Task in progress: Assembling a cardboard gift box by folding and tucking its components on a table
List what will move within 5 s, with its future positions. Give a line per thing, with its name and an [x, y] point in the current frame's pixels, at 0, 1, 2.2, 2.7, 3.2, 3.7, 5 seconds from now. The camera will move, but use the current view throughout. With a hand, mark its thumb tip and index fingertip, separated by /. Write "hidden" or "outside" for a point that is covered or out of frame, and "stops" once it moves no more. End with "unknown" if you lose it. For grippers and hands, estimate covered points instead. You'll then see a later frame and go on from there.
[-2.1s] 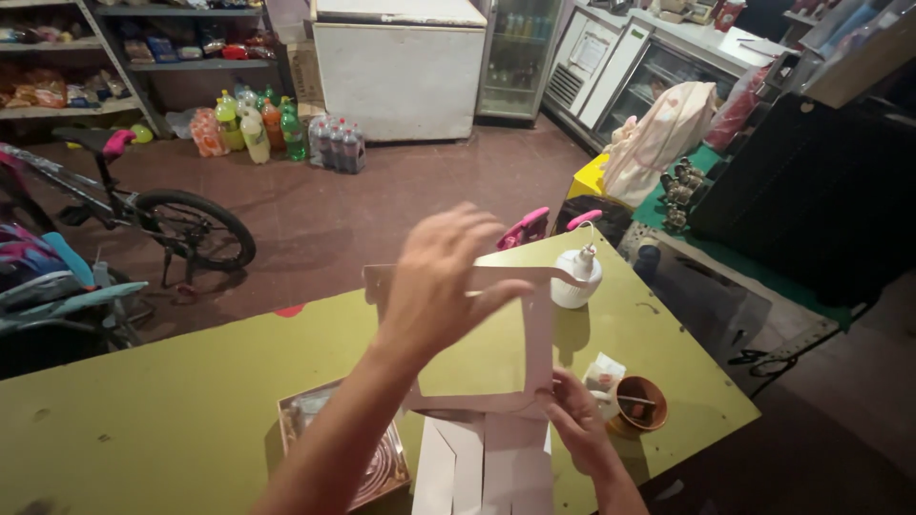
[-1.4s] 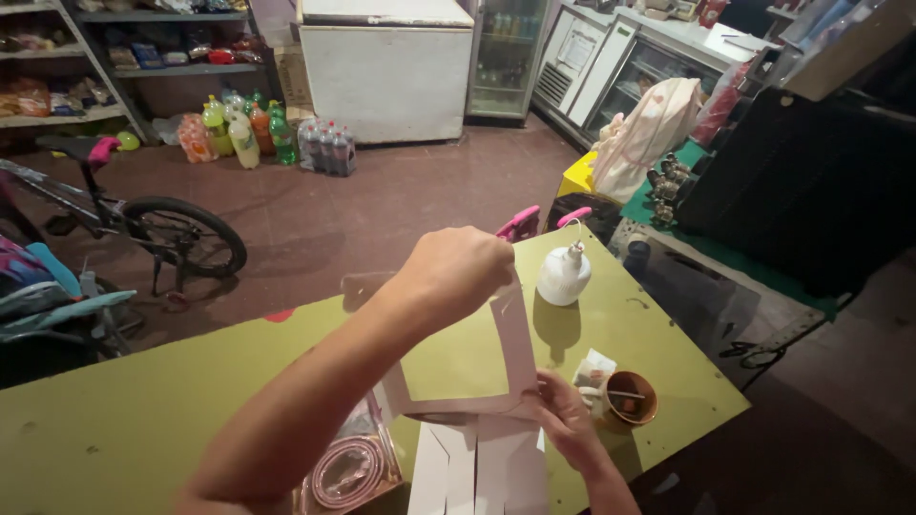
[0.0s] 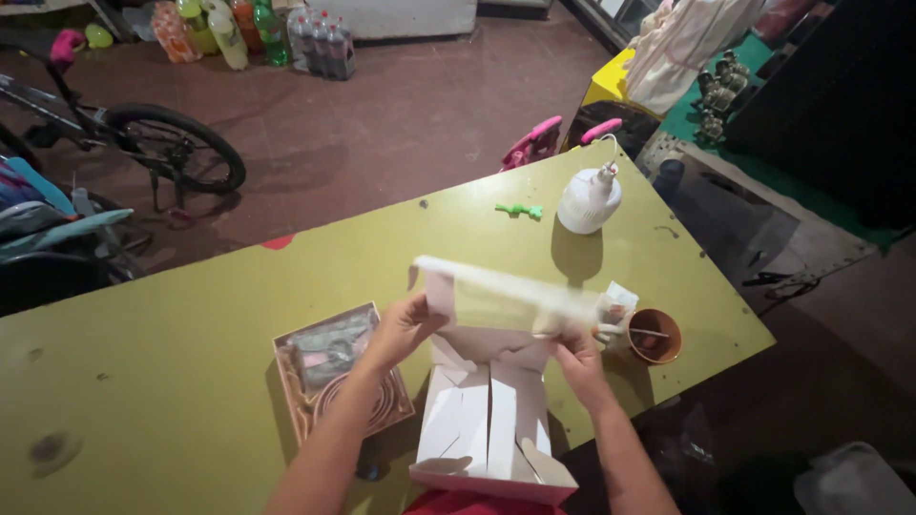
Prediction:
left hand: [446, 321]/[449, 303] [437, 381]/[438, 364] [433, 482]/[428, 451] [444, 432]/[429, 410] [496, 476]/[515, 446] [510, 477]/[517, 477] [448, 469]/[463, 455]
right hand: [553, 342]/[550, 331] [544, 386]/[545, 378] [536, 411]/[526, 401] [535, 403]/[532, 389] [533, 404]/[531, 395] [535, 406]/[530, 397] [524, 435]/[518, 432]

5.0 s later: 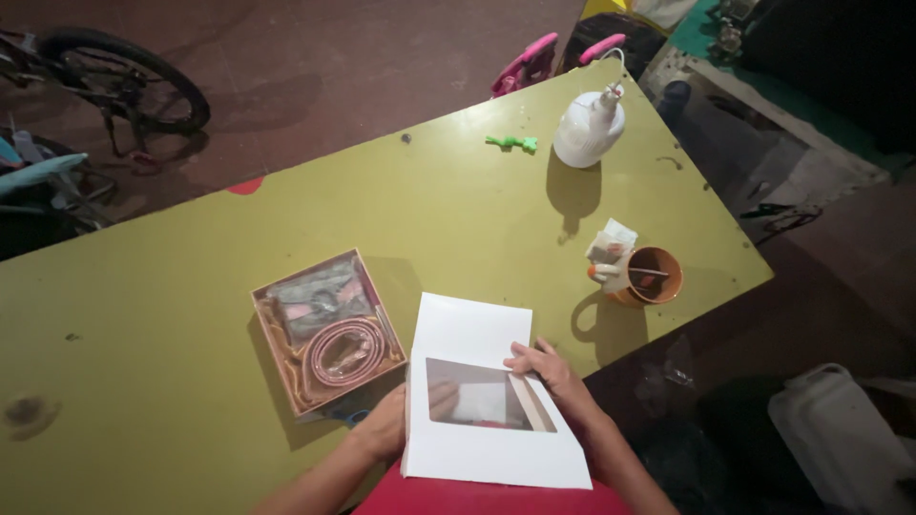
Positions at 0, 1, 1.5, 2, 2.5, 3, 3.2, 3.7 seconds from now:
left hand: [443, 414]/[459, 400] [405, 362]/[418, 375] [433, 346]/[431, 345] [410, 386]/[428, 369] [417, 389]/[429, 365] [424, 392]/[438, 365] [428, 408]/[440, 375] [456, 395]/[471, 372]
right hand: [520, 379]/[513, 376] [518, 384]/[511, 380] [527, 373]/[513, 351] [515, 384]/[510, 376] [517, 390]/[510, 379] [527, 390]/[508, 376] [529, 393]/[507, 376] [580, 395]/[574, 400]

